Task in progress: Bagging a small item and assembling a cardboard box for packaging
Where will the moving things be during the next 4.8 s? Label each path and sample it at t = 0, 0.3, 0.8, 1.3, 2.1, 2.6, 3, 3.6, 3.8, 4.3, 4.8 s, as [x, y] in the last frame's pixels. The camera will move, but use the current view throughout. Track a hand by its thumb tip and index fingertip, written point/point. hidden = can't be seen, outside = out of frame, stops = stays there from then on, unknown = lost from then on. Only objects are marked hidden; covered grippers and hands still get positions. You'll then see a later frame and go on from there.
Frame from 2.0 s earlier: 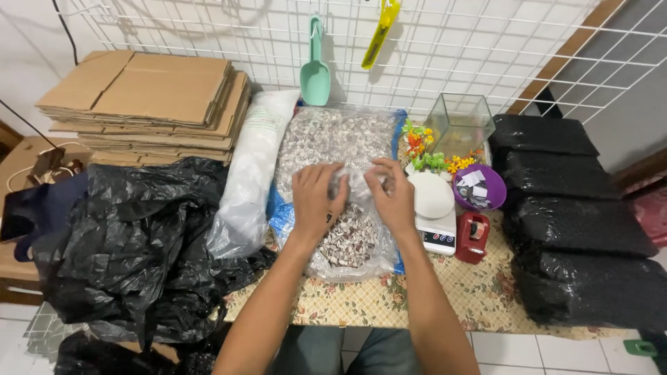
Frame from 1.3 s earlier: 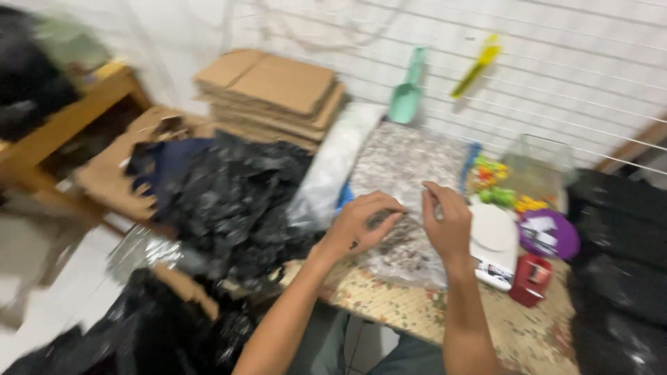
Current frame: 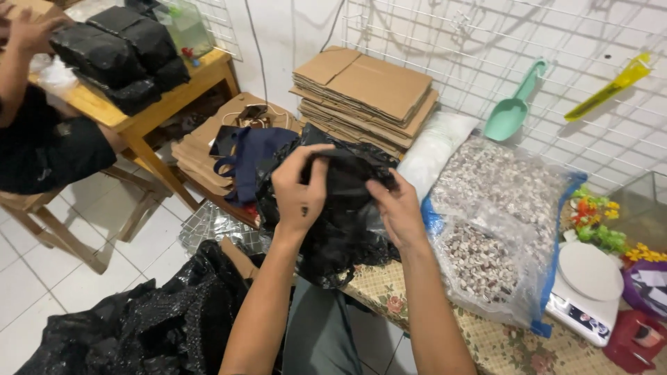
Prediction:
black plastic bag: [347, 198] [398, 208] [526, 197] [511, 197] [538, 224] [504, 207] [509, 216] [512, 225] [496, 219] [513, 223] [499, 209]
left hand: [320, 146]/[335, 146] [355, 160]/[354, 148] [493, 234]/[538, 206] [528, 211]/[527, 200] [532, 209]/[541, 195] [508, 188]/[511, 183] [533, 209]/[544, 193] [503, 203]/[519, 188] [510, 190]/[497, 172] [492, 196]/[511, 201] [510, 194]/[508, 179]
right hand: [363, 184]/[367, 165] [456, 180]/[455, 179] [575, 208]/[589, 196] [562, 204]/[585, 198] [624, 235]/[630, 235] [528, 213]/[533, 207] [554, 210]/[582, 212] [565, 224]/[576, 218] [528, 212]/[551, 202] [579, 226]/[592, 223] [522, 216]/[543, 203]

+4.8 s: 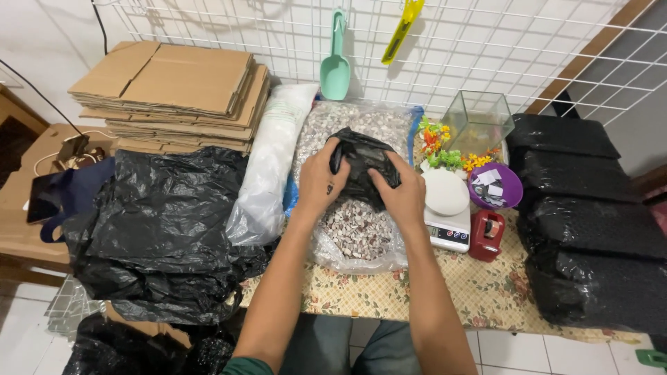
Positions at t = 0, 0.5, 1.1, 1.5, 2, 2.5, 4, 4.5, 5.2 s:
black plastic bag: [363, 165] [355, 162] [344, 149] [337, 134] [332, 130] [340, 134] [379, 176] [378, 190] [362, 171]
small clear bag of gravel: hidden hidden hidden [359, 178] [359, 175] [388, 160] [368, 170] [368, 182] [354, 174]
left hand: [349, 157]/[345, 142] [316, 172]/[319, 142] [311, 156]/[305, 142] [308, 153]/[294, 134] [313, 156]/[293, 130] [332, 164]/[337, 157] [351, 184]/[357, 152] [352, 188]/[369, 163] [338, 166]/[339, 162]
right hand: [370, 171]/[383, 153] [443, 160]/[444, 139] [357, 187]/[365, 182] [348, 194]/[361, 177] [355, 191]/[361, 179] [407, 161]/[430, 155] [372, 174]/[370, 163] [359, 191]/[369, 176] [384, 164]/[402, 150]

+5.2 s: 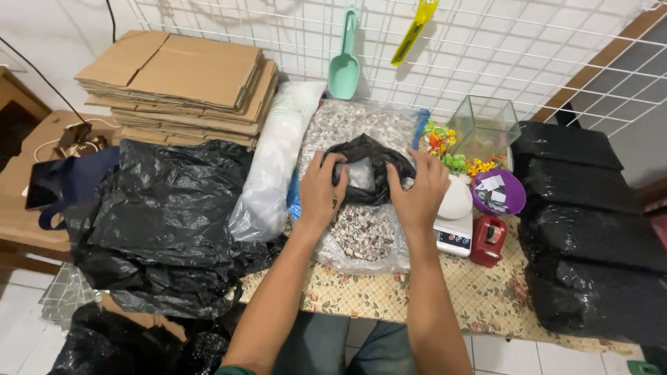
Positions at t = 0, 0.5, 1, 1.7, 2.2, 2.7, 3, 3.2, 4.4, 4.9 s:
black plastic bag: [368, 172] [377, 175] [355, 177] [385, 166] [381, 176] [383, 157] [388, 154] [384, 152] [379, 153] [366, 147]
left hand: [344, 167]/[345, 162] [347, 173]/[343, 162] [312, 149]/[311, 138] [346, 173]/[336, 130] [370, 177]/[369, 157] [356, 140]/[357, 132] [371, 132]/[362, 119] [354, 125]/[343, 104] [365, 151]/[341, 165] [338, 144]/[323, 139]
right hand: [390, 166]/[409, 153] [470, 172]/[478, 160] [372, 207]/[380, 155] [436, 174]/[454, 149] [421, 166]/[422, 157] [369, 189]/[386, 160] [383, 169]/[388, 163] [388, 167]/[392, 162] [415, 159]/[417, 140] [427, 153]/[432, 141]

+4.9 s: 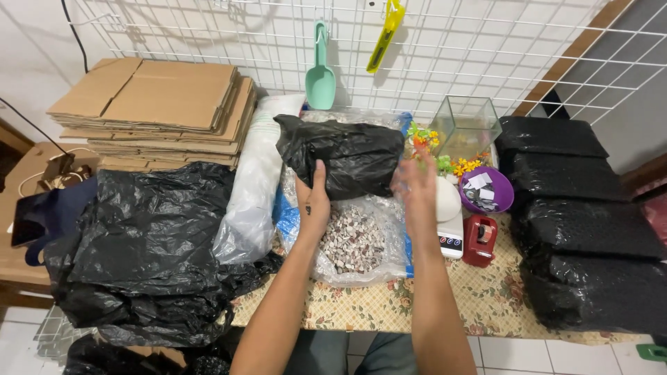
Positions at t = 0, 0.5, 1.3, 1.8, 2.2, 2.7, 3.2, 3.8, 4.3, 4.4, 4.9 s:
black plastic bag: [349, 158] [344, 157] [359, 149] [369, 154] [370, 154] [338, 179] [351, 172] [364, 166] [378, 162] stops
left hand: [320, 157]/[306, 153] [320, 160]/[315, 150] [334, 161]/[337, 152] [325, 158]/[326, 156] [375, 181]/[366, 167] [335, 156]/[334, 158] [298, 151]/[300, 146] [364, 176]/[356, 166] [356, 170]/[356, 166] [351, 169]/[352, 166] [363, 176]/[359, 172]
right hand: [410, 160]/[415, 147] [398, 167]/[416, 150] [400, 161]/[390, 145] [392, 166]/[384, 155] [387, 169]/[394, 159] [339, 178]/[356, 162] [371, 167]/[364, 169] [373, 173]/[367, 171] [381, 162]/[391, 170] [381, 162]/[384, 169] [378, 168]/[364, 186]

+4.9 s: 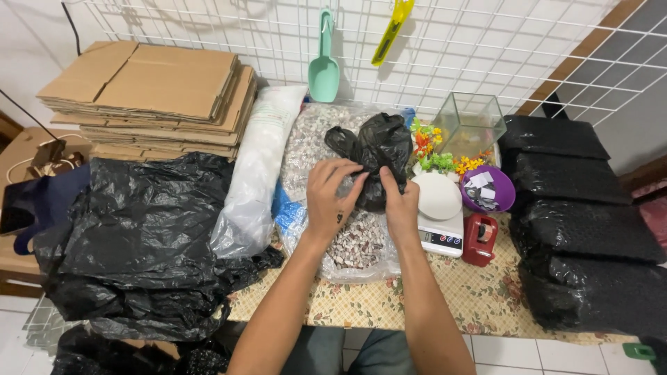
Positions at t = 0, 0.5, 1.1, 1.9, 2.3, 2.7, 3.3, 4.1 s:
black plastic bag: [378, 158] [376, 162] [376, 162] [374, 162] [397, 159] [404, 157] [400, 157] [396, 157]
left hand: [366, 173]/[362, 169] [359, 169]/[359, 169] [364, 169]/[363, 169] [322, 156]/[333, 159] [347, 165]/[348, 159] [356, 169]/[358, 170] [343, 173]/[341, 177] [342, 167]/[343, 163]
right hand: [381, 165]/[367, 183] [380, 164]/[368, 178] [377, 164]/[369, 186] [378, 165]/[373, 172] [407, 158]/[399, 163] [417, 161]/[407, 162] [410, 158]/[401, 160] [408, 160]/[398, 160]

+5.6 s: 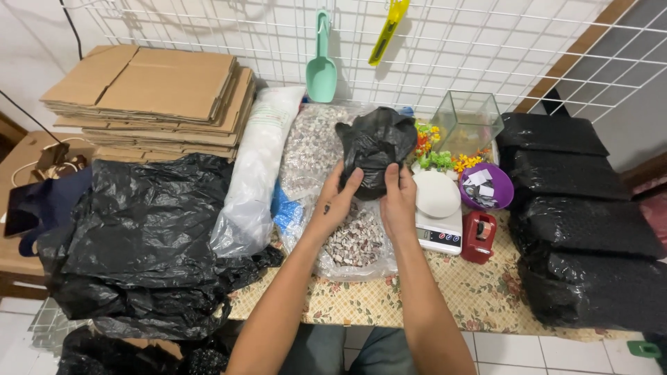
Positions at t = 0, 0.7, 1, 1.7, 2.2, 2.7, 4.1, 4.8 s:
black plastic bag: [374, 149] [362, 160] [405, 146] [364, 129] [371, 131] [372, 131] [354, 149] [354, 162]
left hand: [373, 159]/[356, 153] [345, 147]/[342, 152] [396, 199]/[383, 164] [361, 166]/[344, 151] [386, 167]/[354, 139] [360, 160]/[350, 137] [362, 166]/[363, 153] [361, 167]/[359, 158]
right hand: [393, 162]/[386, 149] [394, 157]/[378, 157] [426, 160]/[421, 152] [375, 166]/[377, 146] [361, 173]/[368, 167] [369, 174]/[374, 156] [371, 168]/[362, 163] [381, 170]/[377, 160]

